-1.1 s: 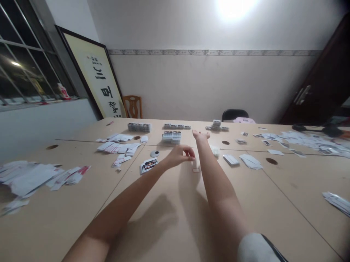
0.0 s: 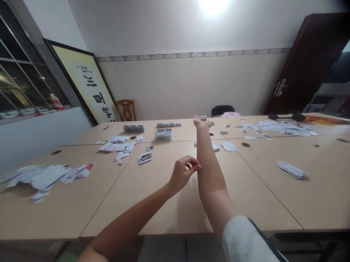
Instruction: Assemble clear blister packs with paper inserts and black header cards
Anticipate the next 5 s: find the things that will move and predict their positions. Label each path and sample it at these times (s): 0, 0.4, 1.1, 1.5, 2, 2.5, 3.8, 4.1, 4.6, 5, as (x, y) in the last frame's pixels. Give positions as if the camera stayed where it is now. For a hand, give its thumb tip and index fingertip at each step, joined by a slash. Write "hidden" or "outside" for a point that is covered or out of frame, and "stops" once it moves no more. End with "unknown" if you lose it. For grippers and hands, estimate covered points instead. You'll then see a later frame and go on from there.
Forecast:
black printed sticker label: hidden hidden hidden hidden (145, 158) (145, 159) (180, 140) (186, 147) (188, 146) (163, 117)
white sticker backing card: hidden hidden hidden hidden (145, 159) (145, 160) (180, 142) (186, 149) (186, 148) (163, 120)
left hand: (202, 166)/(200, 169) (196, 167)/(194, 170) (202, 176)/(199, 180) (156, 156)/(153, 159) (127, 151)/(125, 150) (130, 152)/(129, 152) (127, 150)/(127, 151) (131, 151)/(130, 152) (186, 144)/(184, 132) (159, 119)/(151, 111)
right hand: (208, 115)/(203, 115) (209, 119)/(205, 114) (217, 114)/(214, 109) (207, 113)/(206, 110) (149, 155)/(148, 153) (149, 160)/(148, 161) (179, 132)/(183, 138) (188, 144)/(186, 145) (188, 142)/(186, 137) (201, 140)/(203, 138)

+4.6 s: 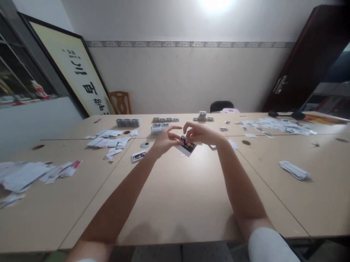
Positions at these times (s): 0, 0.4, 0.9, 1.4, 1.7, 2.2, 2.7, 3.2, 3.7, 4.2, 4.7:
clear plastic pack with white contents: (197, 140) (197, 140) (197, 140) (189, 145) (186, 148) stops
black printed sticker label: (188, 144) (159, 109) (159, 114) (152, 115) (170, 121) (180, 127) (182, 132) (185, 131) (184, 130) (181, 128) (181, 128)
white sticker backing card: (186, 147) (159, 113) (158, 119) (151, 119) (169, 125) (178, 130) (181, 134) (183, 130) (183, 129) (180, 128) (181, 127)
left hand: (186, 142)/(183, 128) (154, 111)/(143, 100) (155, 115)/(146, 103) (149, 116)/(140, 103) (168, 120)/(163, 112) (176, 124)/(175, 118) (178, 123)/(179, 126) (176, 130)/(177, 133) (174, 129)/(175, 134) (171, 128)/(171, 134) (170, 127)/(172, 133)
right hand: (187, 140)/(186, 134) (201, 137)/(202, 134) (198, 144)/(199, 131) (191, 149)/(189, 140) (184, 128)/(181, 124) (181, 116)/(181, 126) (181, 120)/(187, 128) (184, 118)/(188, 124) stops

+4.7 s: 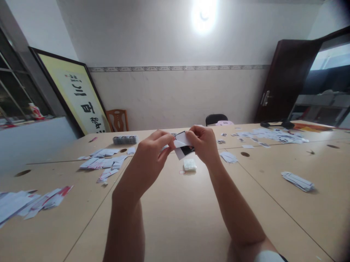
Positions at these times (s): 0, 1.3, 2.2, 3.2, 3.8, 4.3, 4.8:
black printed sticker label: (183, 146) (182, 145) (180, 144) (168, 154) (165, 142) (172, 146) (177, 146)
white sticker backing card: (183, 145) (185, 141) (185, 136) (184, 135) (217, 143) (214, 154) (213, 156)
left hand: (173, 145)/(175, 152) (168, 148)/(172, 154) (171, 147)/(172, 152) (166, 150)/(160, 152) (163, 142)/(159, 141) (176, 147)/(167, 143) (180, 150)/(174, 142)
right hand: (187, 134)/(190, 141) (189, 131)/(192, 139) (194, 129)/(196, 137) (190, 127)/(191, 134) (218, 139)/(219, 140) (213, 147)/(215, 147) (218, 127)/(216, 127)

